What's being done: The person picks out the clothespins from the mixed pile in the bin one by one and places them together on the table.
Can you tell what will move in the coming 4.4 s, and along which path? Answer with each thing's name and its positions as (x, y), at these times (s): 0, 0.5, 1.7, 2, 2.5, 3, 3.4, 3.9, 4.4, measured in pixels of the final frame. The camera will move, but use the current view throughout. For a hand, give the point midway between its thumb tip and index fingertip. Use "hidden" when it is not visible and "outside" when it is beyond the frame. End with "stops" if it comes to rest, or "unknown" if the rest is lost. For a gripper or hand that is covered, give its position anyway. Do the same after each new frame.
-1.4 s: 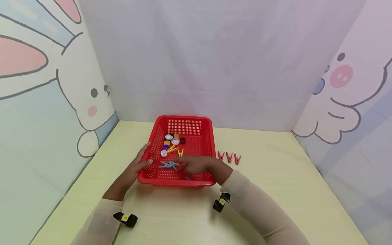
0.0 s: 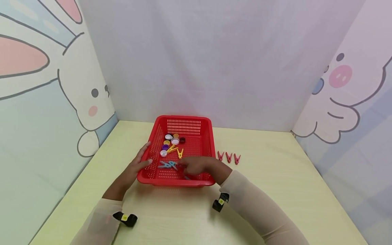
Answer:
light blue clothespin: (173, 165) (174, 164) (174, 158) (174, 160) (179, 159) (181, 159) (183, 155) (186, 153) (188, 152)
right hand: (180, 175) (177, 172) (176, 160) (176, 160) (179, 160) (180, 157) (179, 158) (181, 156) (182, 155)

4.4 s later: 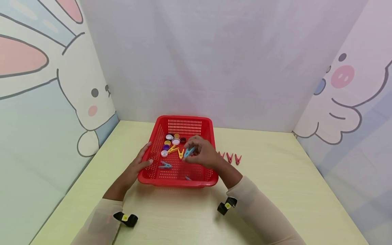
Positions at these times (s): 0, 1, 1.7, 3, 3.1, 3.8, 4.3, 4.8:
light blue clothespin: (189, 153) (195, 154) (194, 156) (220, 159) (222, 160) (231, 163) (232, 167) (230, 169)
right hand: (183, 156) (188, 156) (189, 158) (217, 161) (218, 162) (228, 165) (229, 169) (228, 171)

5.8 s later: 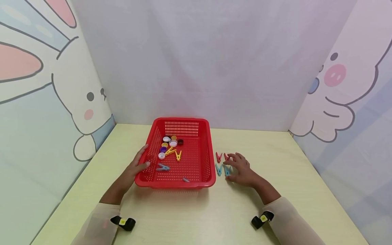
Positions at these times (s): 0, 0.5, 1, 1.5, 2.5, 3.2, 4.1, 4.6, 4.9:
right hand: (226, 174) (225, 173) (225, 171) (225, 162) (198, 149) (170, 158) (179, 178) (181, 182) (182, 182)

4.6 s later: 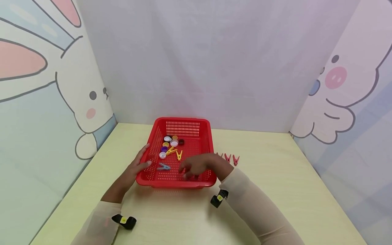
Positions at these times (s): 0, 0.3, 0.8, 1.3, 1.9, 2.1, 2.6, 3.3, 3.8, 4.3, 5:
light blue clothespin: (186, 178) (185, 178) (182, 175) (182, 171) (175, 167) (171, 167) (173, 167) (185, 175) stops
right hand: (182, 181) (182, 181) (179, 172) (178, 169) (173, 163) (169, 165) (171, 164) (180, 170) (181, 176) (181, 176) (184, 179)

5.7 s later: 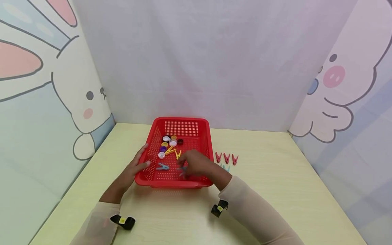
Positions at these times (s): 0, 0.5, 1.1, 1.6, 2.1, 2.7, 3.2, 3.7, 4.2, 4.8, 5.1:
light blue clothespin: (183, 172) (183, 167) (181, 171) (181, 172) (182, 173) (182, 174) (182, 174) (178, 164) (176, 161) (183, 157) (192, 159)
right hand: (178, 173) (176, 170) (183, 175) (182, 179) (178, 177) (179, 179) (181, 178) (175, 167) (174, 165) (182, 161) (191, 163)

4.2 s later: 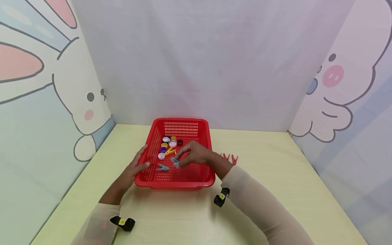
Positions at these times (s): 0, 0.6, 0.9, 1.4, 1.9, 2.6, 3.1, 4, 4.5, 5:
light blue clothespin: (175, 161) (183, 158) (191, 160) (207, 164) (222, 165) (232, 162) (236, 164) (237, 166) (237, 168) (237, 171)
right hand: (173, 165) (181, 162) (190, 164) (208, 169) (223, 170) (233, 167) (237, 169) (238, 171) (238, 174) (238, 176)

